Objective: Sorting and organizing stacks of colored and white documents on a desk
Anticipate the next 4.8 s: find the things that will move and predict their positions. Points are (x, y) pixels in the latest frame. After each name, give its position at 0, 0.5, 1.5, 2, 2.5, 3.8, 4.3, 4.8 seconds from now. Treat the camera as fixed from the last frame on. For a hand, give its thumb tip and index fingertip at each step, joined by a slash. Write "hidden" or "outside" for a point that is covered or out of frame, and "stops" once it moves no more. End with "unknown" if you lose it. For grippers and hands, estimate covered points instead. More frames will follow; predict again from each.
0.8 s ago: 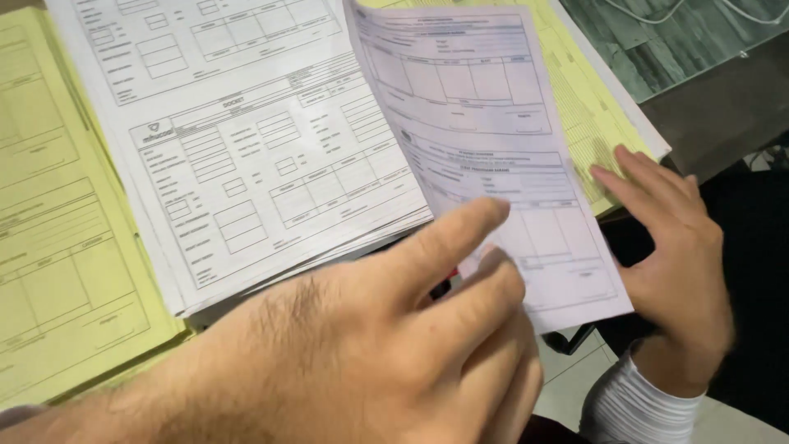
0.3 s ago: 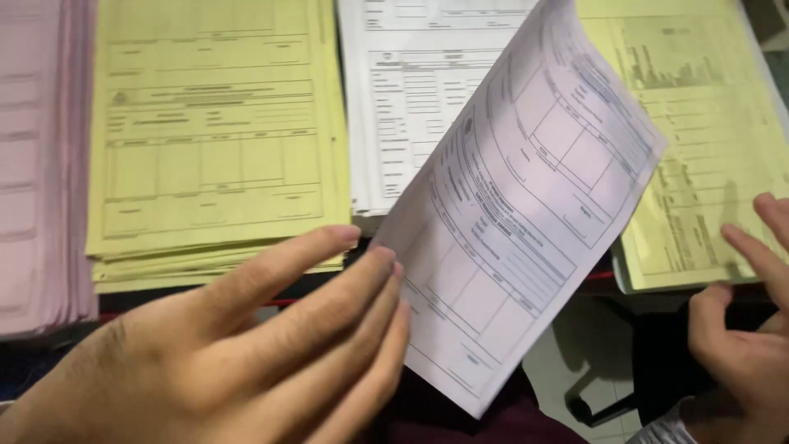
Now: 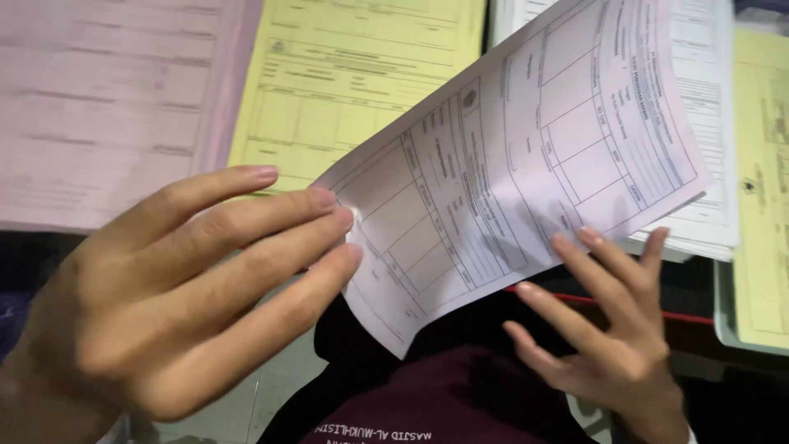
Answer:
pink printed form sheet: (518, 175) (371, 171) (121, 69) (102, 66) (99, 65) (124, 79) stops
left hand: (332, 270)/(347, 255) (111, 237)/(137, 222) outside outside outside (82, 249)/(98, 187) (42, 164)/(4, 112) (183, 184)/(48, 85)
right hand: (512, 319)/(525, 293) (364, 331)/(349, 304) (189, 173)/(144, 168) (155, 248)/(124, 176) (158, 243)/(131, 184) (51, 121)/(18, 55) (93, 75)/(86, 7) (68, 88)/(51, 7)

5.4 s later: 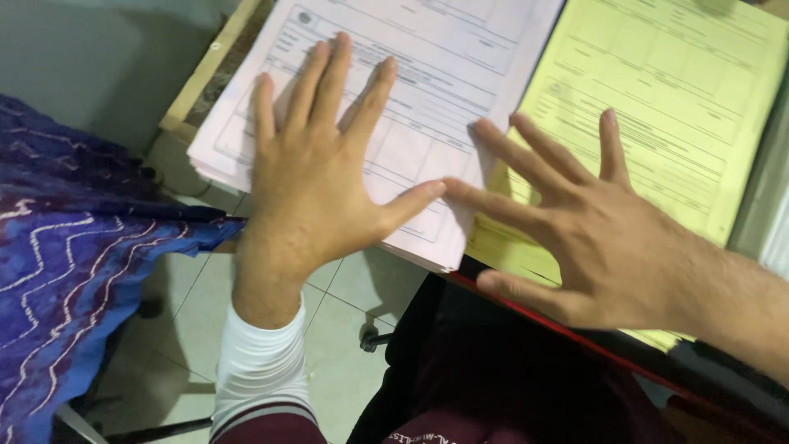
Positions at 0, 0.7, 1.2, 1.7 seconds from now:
left hand: (446, 185)/(390, 55) (423, 185)/(410, 102) (649, 352)/(725, 297) outside
right hand: (485, 285)/(443, 185) outside outside outside

